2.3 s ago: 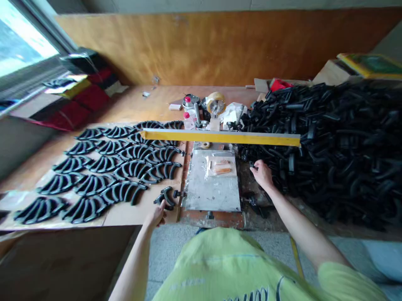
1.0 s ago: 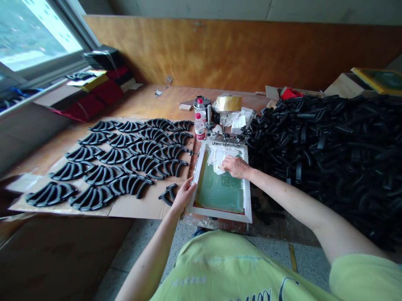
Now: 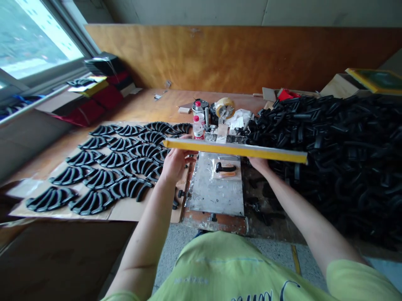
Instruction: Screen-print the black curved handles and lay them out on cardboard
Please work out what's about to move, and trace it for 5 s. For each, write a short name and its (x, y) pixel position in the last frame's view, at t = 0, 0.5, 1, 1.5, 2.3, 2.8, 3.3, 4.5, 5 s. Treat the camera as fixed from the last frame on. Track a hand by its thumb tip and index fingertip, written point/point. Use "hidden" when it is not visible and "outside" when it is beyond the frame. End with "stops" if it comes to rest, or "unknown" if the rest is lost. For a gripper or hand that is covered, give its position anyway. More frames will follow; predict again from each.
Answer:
screen-printing frame with yellow edge: (227, 148) (229, 139) (229, 139) (229, 139) (221, 183) (221, 184) (221, 184) (229, 140) (229, 140)
small wooden squeegee: (222, 130) (222, 130) (222, 130) (222, 130) (221, 146) (221, 162) (221, 143) (226, 132) (226, 132)
black curved handle: (225, 169) (195, 194) (157, 203) stops
black curved handle: hidden hidden (253, 166) (222, 168) hidden hidden hidden (154, 211) (152, 210)
black curved handle: hidden hidden hidden hidden hidden hidden hidden (262, 183) (220, 168)
left hand: (183, 141)/(191, 141) (192, 190)/(200, 196) (162, 203)/(166, 213) (165, 181)/(167, 189) (196, 183)/(192, 175) (195, 183)/(194, 177) (193, 179)/(191, 173) (153, 211)/(163, 215) (166, 172)/(169, 178)
right hand: (247, 154)/(246, 151) (225, 185)/(220, 184) (251, 170)/(251, 168) (220, 172)/(217, 168) (221, 150)/(218, 143) (224, 165)/(224, 166) (220, 148)/(217, 137) (263, 186)/(260, 181) (221, 171)/(218, 167)

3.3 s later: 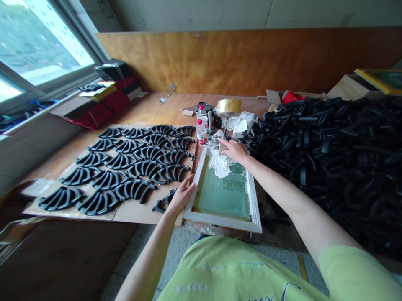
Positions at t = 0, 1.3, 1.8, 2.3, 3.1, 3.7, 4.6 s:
screen-printing frame with yellow edge: (224, 188) (232, 143) (232, 143) (226, 180) (224, 185) (225, 184) (238, 147)
small wooden squeegee: (224, 147) (228, 138) (228, 138) (228, 138) (222, 167) (228, 136) (228, 136)
black curved handle: hidden (266, 188) (223, 171) hidden hidden hidden (195, 189)
left hand: (195, 182)/(194, 176) (156, 214)/(165, 218) (169, 175)/(172, 181) (186, 168)/(196, 168) (197, 189)/(197, 184) (188, 175)/(193, 172) (201, 190)/(204, 193)
right hand: (222, 152)/(220, 140) (268, 191)/(263, 186) (223, 174)/(220, 170) (252, 164)/(249, 161) (227, 171)/(225, 172) (238, 139)/(238, 130) (206, 197)/(204, 195)

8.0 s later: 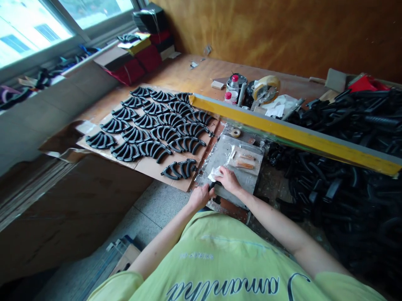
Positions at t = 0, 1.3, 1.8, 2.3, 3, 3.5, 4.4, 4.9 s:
black curved handle: (212, 185) (236, 186) (247, 185) (255, 186) hidden hidden hidden hidden
black curved handle: hidden hidden hidden hidden hidden hidden (282, 157) (240, 157)
white wiping cloth: (215, 174) (249, 172) (264, 173) (293, 135) hidden hidden hidden hidden
left hand: (213, 189)/(208, 191) (236, 193)/(231, 196) (255, 194)/(247, 193) (264, 193)/(257, 195) (263, 191)/(257, 191) (244, 187)/(239, 187) (217, 176)/(217, 175) (210, 141)/(212, 140)
right hand: (215, 177)/(220, 176) (246, 175)/(251, 177) (263, 174)/(267, 176) (286, 138)/(290, 133) (297, 146)/(293, 146) unknown

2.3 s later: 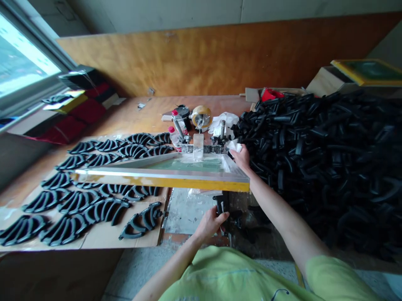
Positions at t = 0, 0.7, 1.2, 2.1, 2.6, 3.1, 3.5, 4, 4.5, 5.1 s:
screen-printing frame with yellow edge: (179, 169) (179, 169) (179, 169) (179, 169) (179, 169) (183, 204) (195, 201) (196, 199) (197, 199) (201, 154)
small wooden squeegee: (199, 145) (199, 145) (199, 145) (199, 145) (199, 145) (199, 145) (196, 162) (189, 188) (186, 189) (180, 146)
black curved handle: hidden hidden hidden (234, 168) (201, 181) hidden hidden hidden hidden (206, 182)
left hand: (228, 212)/(225, 215) (228, 209)/(226, 209) (207, 214)/(208, 214) (176, 216)/(180, 212) (149, 187)/(158, 181) (140, 193)/(157, 189) (169, 205)/(169, 194) (168, 205)/(171, 196) (167, 205)/(170, 197) (129, 162)/(149, 159)
right hand: (230, 151)/(233, 145) (243, 154)/(240, 154) unknown

